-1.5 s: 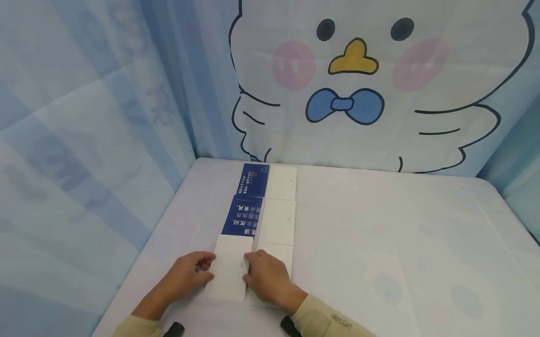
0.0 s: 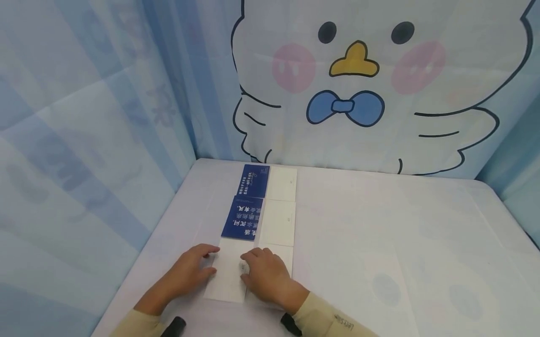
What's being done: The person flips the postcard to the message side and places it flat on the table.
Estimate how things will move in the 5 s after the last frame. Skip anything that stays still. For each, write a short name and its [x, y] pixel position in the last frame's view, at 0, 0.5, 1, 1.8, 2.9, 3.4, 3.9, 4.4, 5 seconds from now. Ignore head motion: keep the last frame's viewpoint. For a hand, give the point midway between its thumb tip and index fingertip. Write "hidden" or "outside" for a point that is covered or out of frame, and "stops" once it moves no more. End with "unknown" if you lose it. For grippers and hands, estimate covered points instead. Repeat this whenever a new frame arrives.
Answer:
blue postcard with large lettering and white back: [243, 218] [243, 218] [243, 217] [243, 217] [244, 208] [241, 200] [243, 194] [244, 199] [245, 210]
left hand: [220, 258] [229, 225] [237, 222] [237, 221] [235, 214] [229, 200] [229, 192] [233, 196] [235, 208]
right hand: [246, 264] [254, 229] [251, 225] [252, 225] [258, 212] [261, 198] [263, 190] [260, 195] [260, 208]

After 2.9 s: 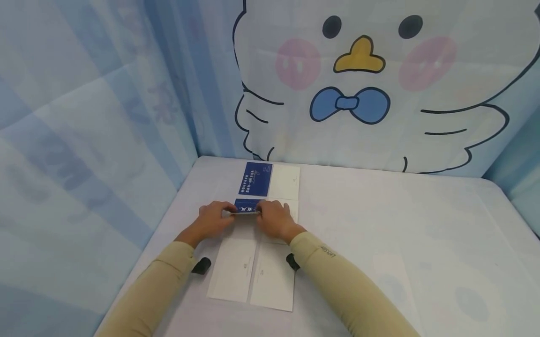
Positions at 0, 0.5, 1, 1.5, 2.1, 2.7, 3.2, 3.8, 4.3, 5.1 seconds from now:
blue postcard with large lettering and white back: [246, 207] [243, 199] [246, 193] [246, 198] [247, 209] [247, 214] stops
left hand: [237, 212] [231, 198] [231, 191] [235, 195] [237, 206] [238, 211] [239, 215] [239, 215] [238, 212] [243, 181]
right hand: [260, 211] [264, 197] [265, 189] [262, 194] [262, 207] [262, 214] [260, 218] [259, 218] [259, 215] [270, 185]

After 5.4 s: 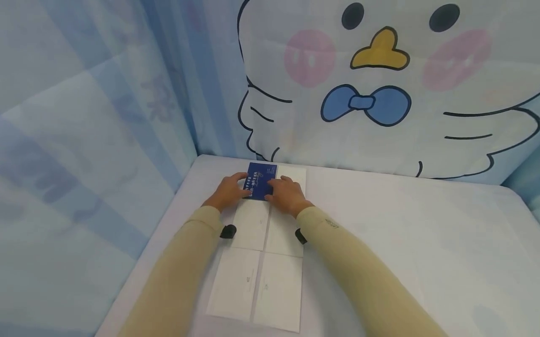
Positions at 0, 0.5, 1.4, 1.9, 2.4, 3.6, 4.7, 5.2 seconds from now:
blue postcard with small lettering and white back: [260, 181] [260, 179] [260, 179] [259, 179] [258, 178] [256, 169] [257, 176] [258, 176]
left hand: [251, 183] [254, 187] [255, 188] [255, 190] [255, 187] [243, 171] [249, 177] [251, 179]
right hand: [269, 190] [268, 190] [267, 191] [266, 192] [266, 190] [276, 166] [271, 177] [271, 180]

